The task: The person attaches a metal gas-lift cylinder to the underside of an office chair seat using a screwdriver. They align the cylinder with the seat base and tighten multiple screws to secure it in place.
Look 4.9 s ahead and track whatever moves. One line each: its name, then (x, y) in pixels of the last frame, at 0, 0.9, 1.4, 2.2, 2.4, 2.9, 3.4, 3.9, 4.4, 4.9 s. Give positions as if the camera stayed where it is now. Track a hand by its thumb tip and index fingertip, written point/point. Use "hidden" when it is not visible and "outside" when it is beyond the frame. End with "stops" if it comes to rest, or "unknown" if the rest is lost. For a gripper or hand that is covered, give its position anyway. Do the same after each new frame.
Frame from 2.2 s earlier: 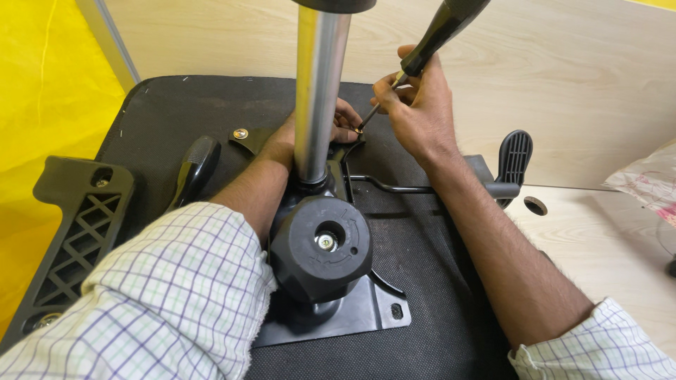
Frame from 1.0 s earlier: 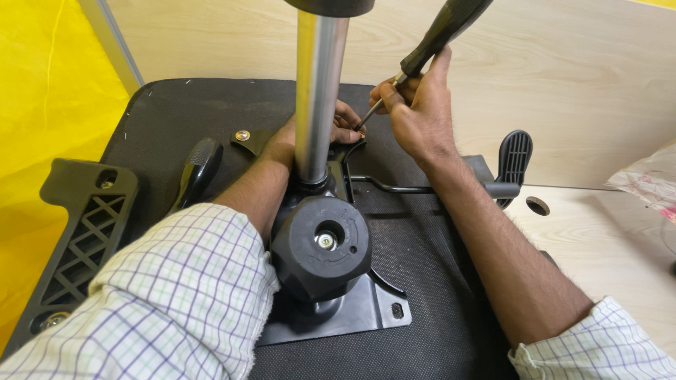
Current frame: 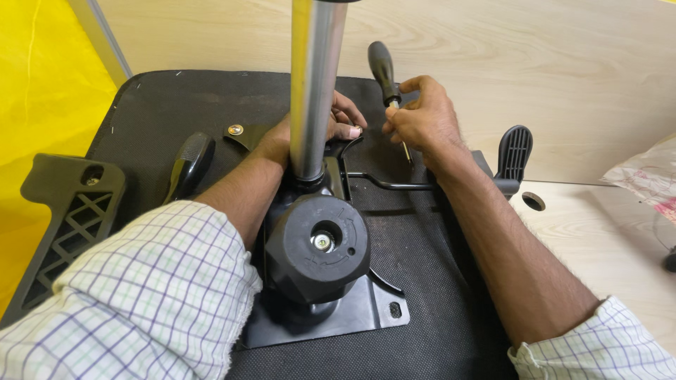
large black-handled screwdriver: (391, 95) (382, 116) (382, 116) (382, 116) (382, 116) (382, 116) (382, 116) (382, 116) (383, 105) (378, 96)
small metal screw: (358, 130) (406, 103) (428, 107) (476, 115) (635, 204) hidden hidden hidden hidden hidden
left hand: (358, 134)/(360, 124) (363, 125)/(350, 118) (363, 129)/(351, 122) (327, 98)/(313, 97) (292, 119)/(285, 119) (280, 145)/(286, 162) (270, 147)/(269, 170) (235, 141)/(249, 139) (243, 143)/(230, 126) (245, 143)/(229, 123)
right hand: (390, 110)/(407, 86) (406, 114)/(413, 100) (405, 130)/(399, 112) (495, 133)/(497, 115) (637, 216)/(643, 203) (560, 360)/(565, 347) (578, 361)/(582, 350) (513, 153)/(528, 133) (360, 111)/(386, 87) (369, 104)/(385, 85)

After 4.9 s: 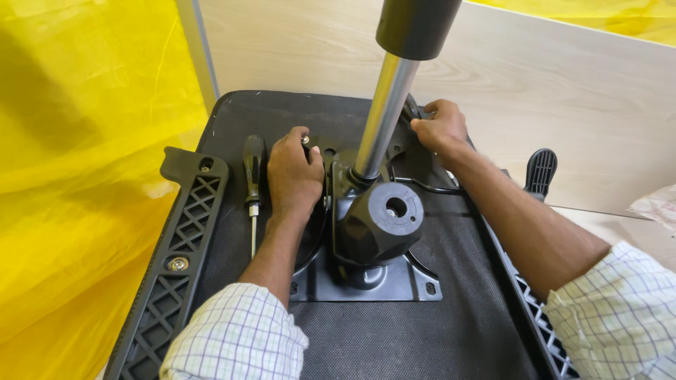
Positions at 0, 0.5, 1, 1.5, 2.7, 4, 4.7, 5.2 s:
large black-handled screwdriver: (418, 118) (352, 36) (321, 51) (320, 47) (312, 56) (314, 69) (317, 64) (318, 64)
left hand: (315, 147)/(304, 131) (307, 146)/(302, 127) (297, 137)/(306, 136) (301, 136)/(307, 133) (304, 135)/(305, 133) stops
right hand: (413, 124)/(426, 109) (346, 52)/(352, 29) (314, 64)/(320, 41) (312, 62)/(320, 40) (311, 64)/(305, 36) (306, 104)/(305, 95) (304, 112)/(305, 102) (307, 111)/(304, 101)

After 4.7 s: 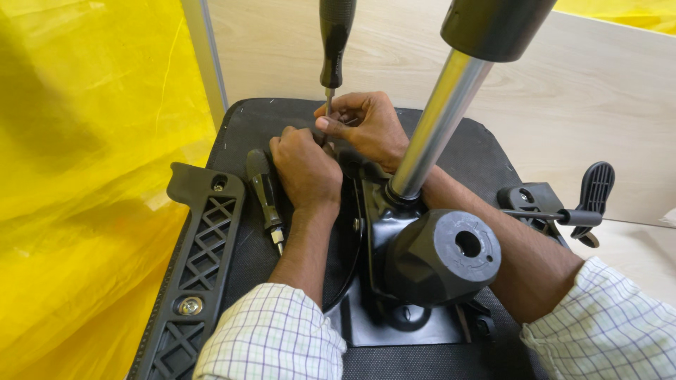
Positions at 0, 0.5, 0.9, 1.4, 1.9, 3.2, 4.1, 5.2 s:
left hand: (324, 142)/(321, 143) (322, 146)/(320, 144) (323, 145)/(314, 145) (321, 150)/(320, 148) (319, 141)/(314, 147) (331, 136)/(322, 140) (312, 133)/(318, 133) (319, 132)/(319, 125)
right hand: (319, 125)/(320, 113) (323, 124)/(320, 112) (318, 122)/(320, 115) (324, 123)/(317, 114) (315, 125)/(315, 120) (322, 112)/(323, 115) (313, 109)/(316, 109) (326, 115)/(319, 110)

